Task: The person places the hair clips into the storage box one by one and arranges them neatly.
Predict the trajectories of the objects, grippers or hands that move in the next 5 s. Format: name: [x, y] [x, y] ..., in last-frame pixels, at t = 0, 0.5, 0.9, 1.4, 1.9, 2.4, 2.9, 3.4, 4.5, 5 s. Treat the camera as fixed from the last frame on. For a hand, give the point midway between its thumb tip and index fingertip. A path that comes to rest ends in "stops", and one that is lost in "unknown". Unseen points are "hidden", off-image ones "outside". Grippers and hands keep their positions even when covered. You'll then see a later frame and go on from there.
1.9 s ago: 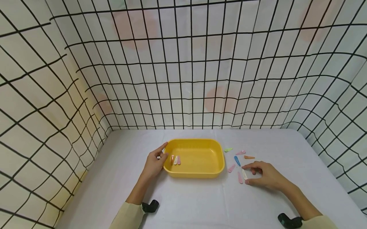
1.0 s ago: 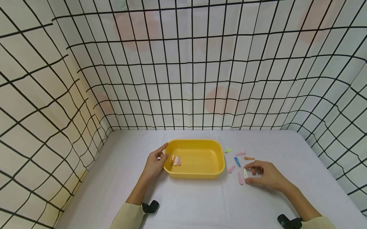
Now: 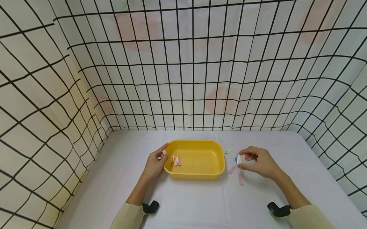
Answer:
white hair clip: [239, 160] [224, 152] [211, 150] [198, 151] [192, 152] [186, 155] [184, 160] stops
right hand: [240, 160] [226, 153] [214, 151] [200, 152] [194, 153] [188, 155] [186, 160] [185, 162] [187, 158] [200, 154]

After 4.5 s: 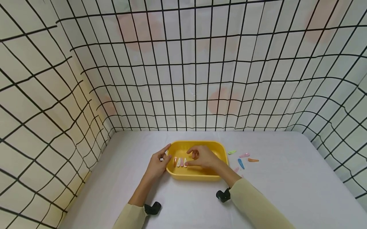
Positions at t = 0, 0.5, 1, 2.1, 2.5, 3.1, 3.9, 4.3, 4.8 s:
pink hair clip: [244, 181] [244, 181] [244, 181] [244, 181] [244, 181] [244, 180] [244, 179] [243, 173] [244, 165]
right hand: [189, 159] [202, 156] [223, 157] [247, 174] [247, 179] [246, 180] [246, 178] [244, 173] [246, 165]

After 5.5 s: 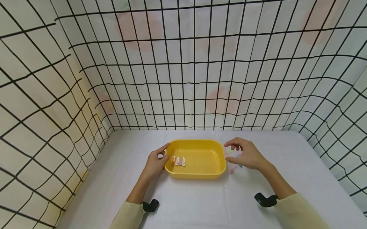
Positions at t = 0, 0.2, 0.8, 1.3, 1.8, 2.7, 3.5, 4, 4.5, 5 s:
pink hair clip: [226, 152] [220, 151] [203, 153] [196, 154] [189, 156] [188, 161] stops
right hand: [228, 153] [222, 152] [206, 153] [198, 155] [191, 157] [190, 162] [190, 163] [190, 161] [198, 155] [220, 150]

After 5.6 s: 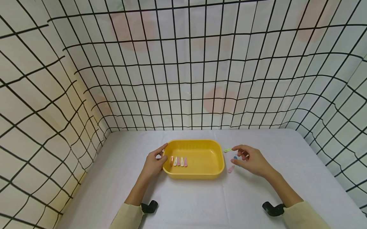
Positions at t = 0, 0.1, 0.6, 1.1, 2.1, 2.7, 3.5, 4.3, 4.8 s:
pink hair clip: [231, 169] [231, 169] [231, 169] [231, 168] [233, 168] [232, 169] [235, 167] [233, 152] [224, 148]
right hand: [234, 156] [235, 158] [237, 165] [235, 168] [234, 168] [235, 169] [237, 168] [236, 153] [226, 150]

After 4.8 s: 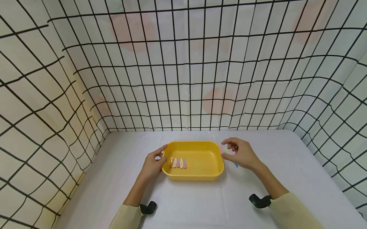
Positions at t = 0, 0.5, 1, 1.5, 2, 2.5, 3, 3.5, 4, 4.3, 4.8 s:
pink hair clip: [222, 149] [208, 150] [195, 154] [191, 156] [189, 161] [188, 163] stops
right hand: [225, 150] [211, 151] [197, 154] [193, 157] [192, 161] [191, 163] [191, 164] [192, 162] [204, 151] [214, 151] [232, 153]

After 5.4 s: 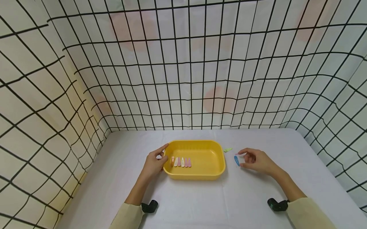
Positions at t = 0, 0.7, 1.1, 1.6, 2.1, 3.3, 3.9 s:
blue hair clip: [237, 160] [237, 161] [237, 161] [238, 162] [239, 162] [225, 148] [209, 149]
right hand: [241, 160] [239, 162] [240, 162] [239, 163] [241, 162] [227, 150] [213, 150]

